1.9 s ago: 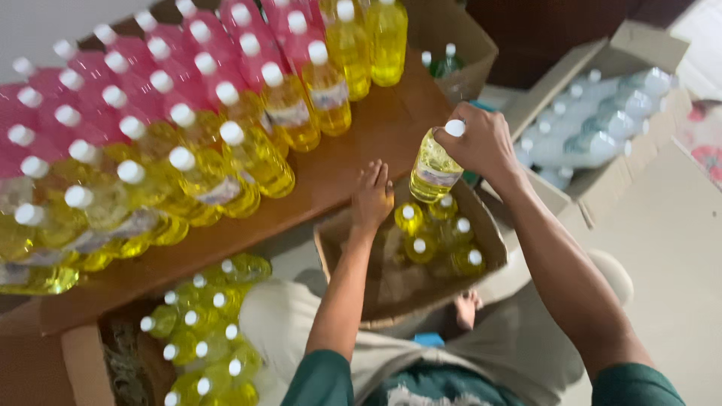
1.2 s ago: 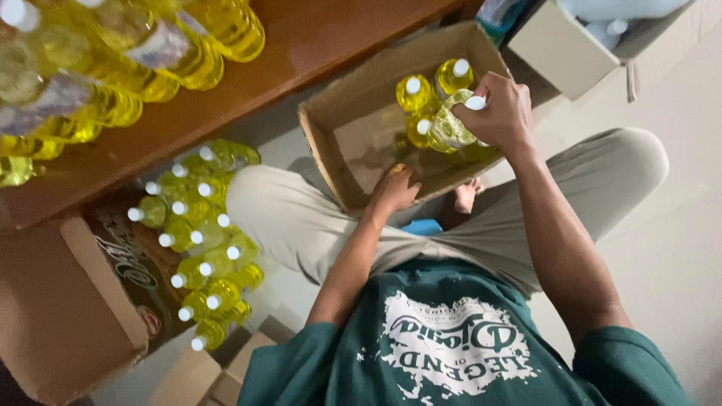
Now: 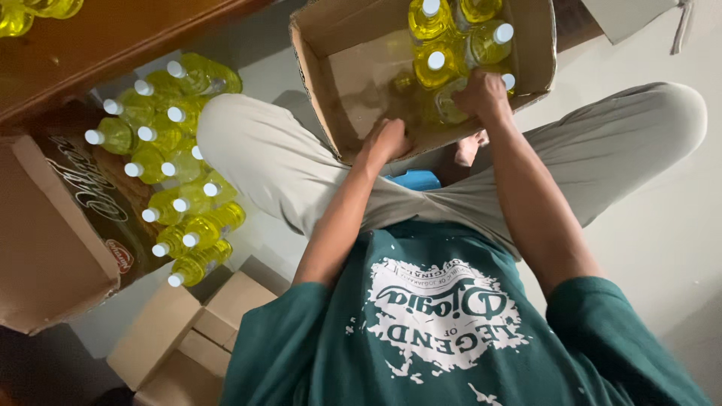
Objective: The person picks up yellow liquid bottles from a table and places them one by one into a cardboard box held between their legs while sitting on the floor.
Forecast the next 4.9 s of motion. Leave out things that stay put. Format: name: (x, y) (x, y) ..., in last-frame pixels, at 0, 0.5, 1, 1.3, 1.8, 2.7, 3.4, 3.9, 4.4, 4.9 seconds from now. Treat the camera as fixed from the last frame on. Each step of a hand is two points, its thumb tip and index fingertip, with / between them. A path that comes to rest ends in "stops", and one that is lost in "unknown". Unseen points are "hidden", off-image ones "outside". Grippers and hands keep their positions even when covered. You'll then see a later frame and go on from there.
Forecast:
left hand: (409, 141)/(396, 145) (406, 142)/(400, 142) (404, 145)/(397, 147) (409, 144)/(394, 147) (409, 145)/(397, 147) (413, 131)/(410, 128) outside outside outside outside
right hand: (455, 94)/(474, 83) (446, 106)/(463, 91) (444, 110)/(451, 92) (452, 112)/(457, 100) (449, 116)/(450, 97) (434, 103)/(456, 87) outside outside outside outside

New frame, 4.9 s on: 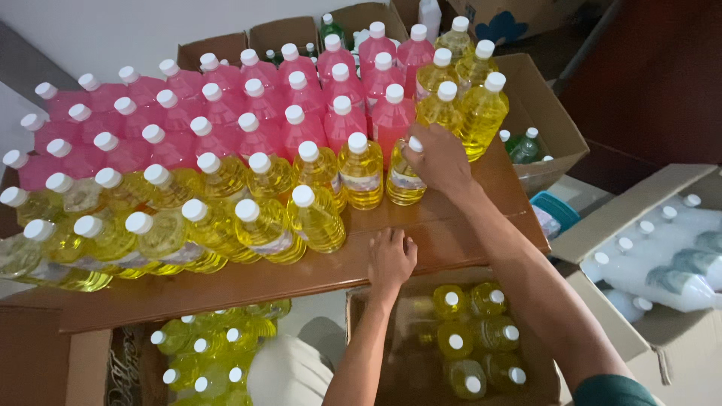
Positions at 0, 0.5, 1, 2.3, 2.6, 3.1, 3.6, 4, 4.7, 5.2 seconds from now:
yellow liquid bottle with white cap: (407, 175) (450, 213) (465, 292) (422, 306) stops
left hand: (408, 238)/(403, 242) (406, 242)/(402, 238) (413, 290)/(408, 265) (393, 343)/(386, 326) (394, 345)/(385, 326) (395, 345)/(384, 328) (396, 345)/(384, 327) (395, 345)/(383, 327) (400, 346)/(383, 327) (423, 301)/(413, 290)
right hand: (405, 149)/(407, 141) (452, 189)/(463, 175) (474, 280)/(486, 276) (422, 308)/(432, 300) (422, 302)/(433, 294) (420, 299)/(425, 304) (418, 309)/(425, 299) (417, 315)/(426, 299) (421, 314)/(429, 296) (459, 282)/(460, 294)

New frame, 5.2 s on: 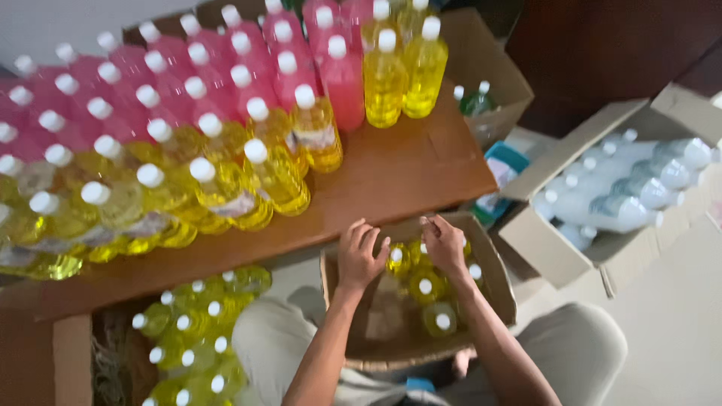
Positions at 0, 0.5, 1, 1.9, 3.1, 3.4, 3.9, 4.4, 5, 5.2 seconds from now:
yellow liquid bottle with white cap: (384, 85) (384, 85) (380, 84) (386, 100) (429, 250) (411, 276) (401, 288) (404, 288) (401, 292) (400, 295)
left hand: (388, 239)/(378, 231) (395, 176)/(386, 166) (397, 176)/(387, 165) (392, 172)/(385, 181) (392, 293)/(391, 273) (382, 316)/(381, 303) (383, 316)/(380, 312) (380, 321)/(383, 304) (386, 331)/(386, 315) (384, 329)/(385, 316)
right hand: (421, 221)/(424, 232) (413, 122)/(417, 107) (371, 44)/(377, 17) (383, 65)/(396, 50) (438, 227)/(445, 224) (416, 261)/(424, 257) (403, 284)/(412, 277) (410, 283)/(413, 271) (405, 292)/(412, 283) (399, 298)/(409, 284)

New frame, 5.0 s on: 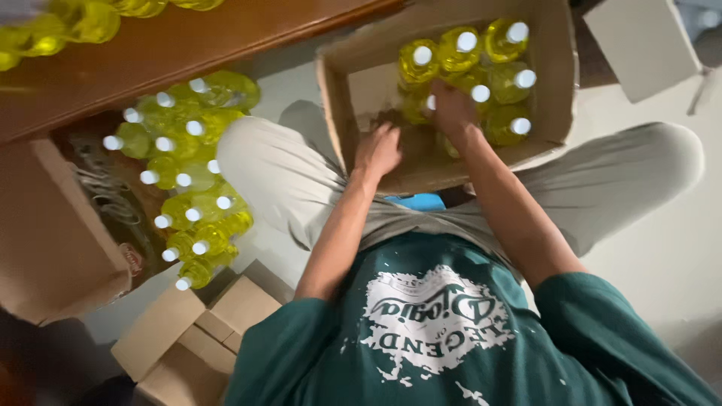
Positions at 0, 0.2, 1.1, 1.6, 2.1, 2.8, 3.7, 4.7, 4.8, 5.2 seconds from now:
left hand: (399, 152)/(399, 134) (397, 149)/(398, 134) (397, 153)/(399, 133) (397, 151)/(396, 142) (399, 149)/(395, 139) (399, 150)/(397, 137) (391, 153)/(393, 138) outside outside outside
right hand: (426, 105)/(437, 93) (418, 113)/(432, 95) (419, 115)/(434, 97) (426, 74)/(416, 41) (423, 68)/(416, 44) (417, 125)/(437, 108) (419, 117)/(426, 93) outside outside outside

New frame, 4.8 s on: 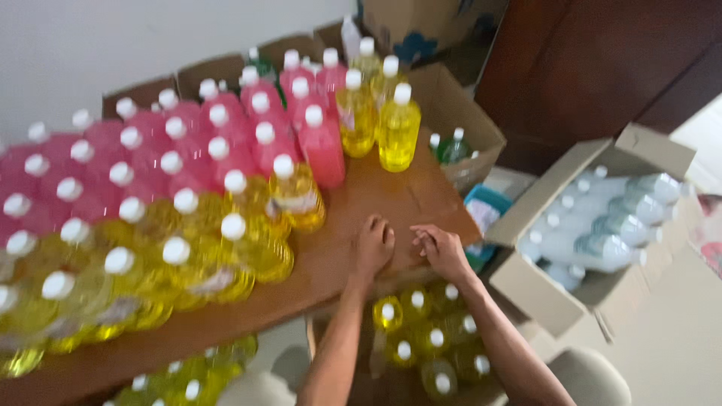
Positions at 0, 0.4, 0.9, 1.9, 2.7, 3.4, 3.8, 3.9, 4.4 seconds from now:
yellow liquid bottle with white cap: (398, 131) (398, 131) (397, 134) (430, 217) (415, 374) (408, 396) (409, 388) (407, 387) (404, 383)
left hand: (391, 230)/(387, 225) (398, 220)/(388, 212) (397, 221)/(388, 211) (388, 243)/(385, 229) (380, 382)/(376, 369) (380, 405)/(382, 393) outside/(380, 392) outside/(381, 390) outside/(384, 388)
right hand: (424, 235)/(416, 239) (401, 132)/(415, 108) (384, 101)/(394, 93) (429, 176)/(443, 174) (417, 351)/(427, 344) (406, 387)/(412, 373) (411, 381)/(417, 368) (411, 378)/(416, 368) (416, 372)/(417, 363)

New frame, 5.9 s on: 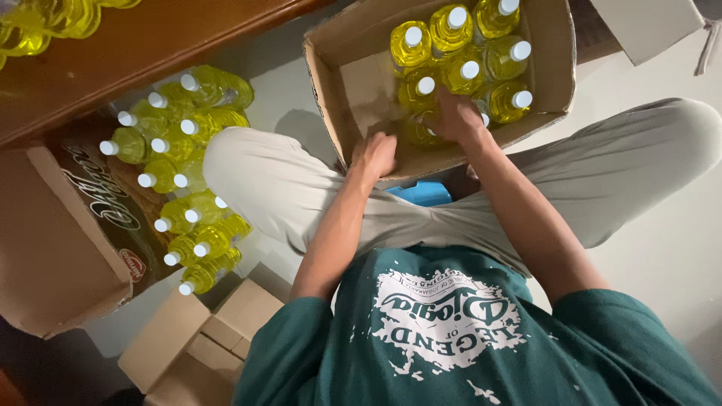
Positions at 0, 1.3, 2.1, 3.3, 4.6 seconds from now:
yellow liquid bottle with white cap: outside outside outside outside (404, 55)
left hand: (389, 157)/(389, 153) outside outside outside (339, 100)/(320, 67)
right hand: (421, 117)/(437, 98) outside outside outside (407, 30)/(419, 18)

